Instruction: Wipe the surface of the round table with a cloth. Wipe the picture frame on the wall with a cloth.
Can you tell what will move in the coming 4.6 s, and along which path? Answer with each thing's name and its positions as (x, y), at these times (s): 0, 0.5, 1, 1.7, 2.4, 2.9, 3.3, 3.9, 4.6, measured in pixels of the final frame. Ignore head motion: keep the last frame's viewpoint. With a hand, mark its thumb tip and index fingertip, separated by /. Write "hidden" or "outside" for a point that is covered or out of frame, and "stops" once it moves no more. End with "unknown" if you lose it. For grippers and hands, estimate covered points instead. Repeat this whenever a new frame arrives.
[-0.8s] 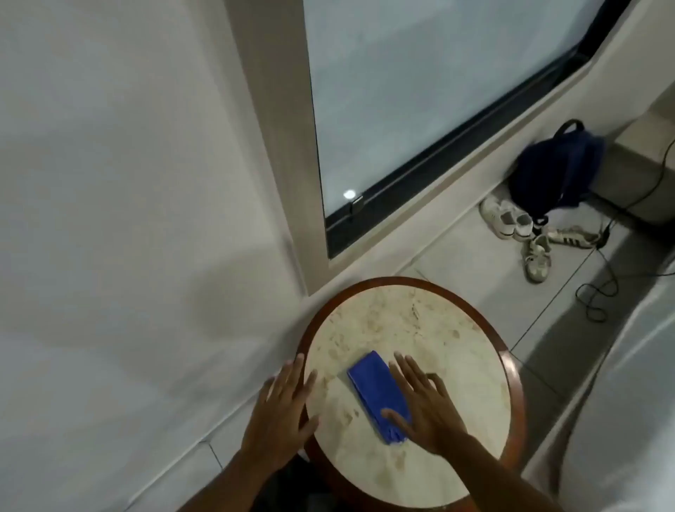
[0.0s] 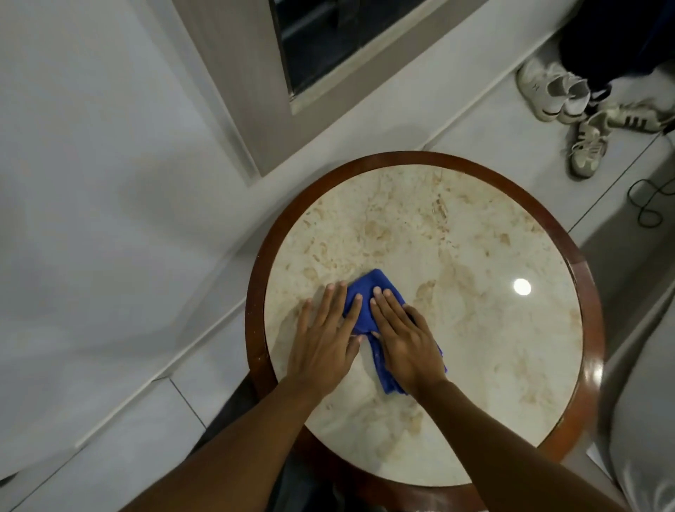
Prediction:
blue folded cloth: (388, 327) (333, 343) hidden hidden hidden hidden hidden hidden hidden
left hand: (355, 338)/(351, 295) (318, 336)/(302, 263) unknown
right hand: (376, 328)/(375, 297) (332, 332)/(331, 275) unknown

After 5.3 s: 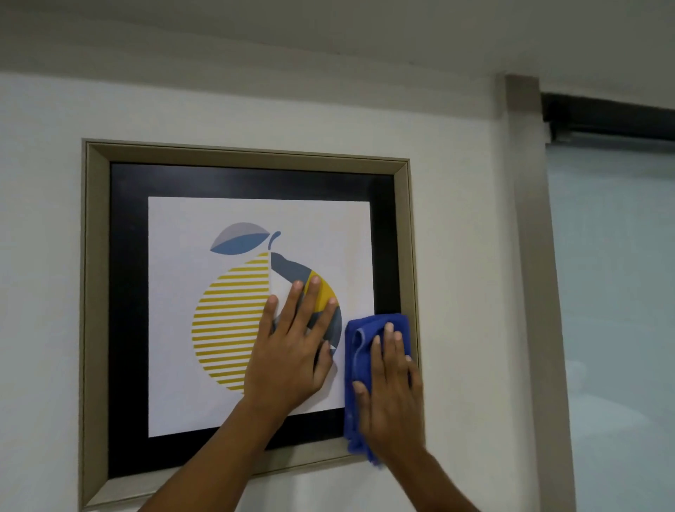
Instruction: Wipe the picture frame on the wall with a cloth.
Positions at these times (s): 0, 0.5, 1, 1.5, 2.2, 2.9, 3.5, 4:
blue folded cloth: (374, 385) (377, 261) (379, 360) (347, 381) (384, 216) (378, 303) (387, 375) outside
left hand: (326, 339)/(327, 294) (327, 340)/(325, 297) (327, 340)/(326, 295) (317, 334)/(318, 296) (327, 341)/(319, 293) (332, 342)/(321, 296) (348, 375)/(340, 323) outside/(507, 444)
right hand: (359, 374)/(378, 335) (370, 251)/(388, 216) (363, 348)/(391, 311) (325, 385)/(355, 338) (374, 214)/(393, 180) (359, 294)/(386, 255) (380, 370)/(392, 341) outside/(535, 485)

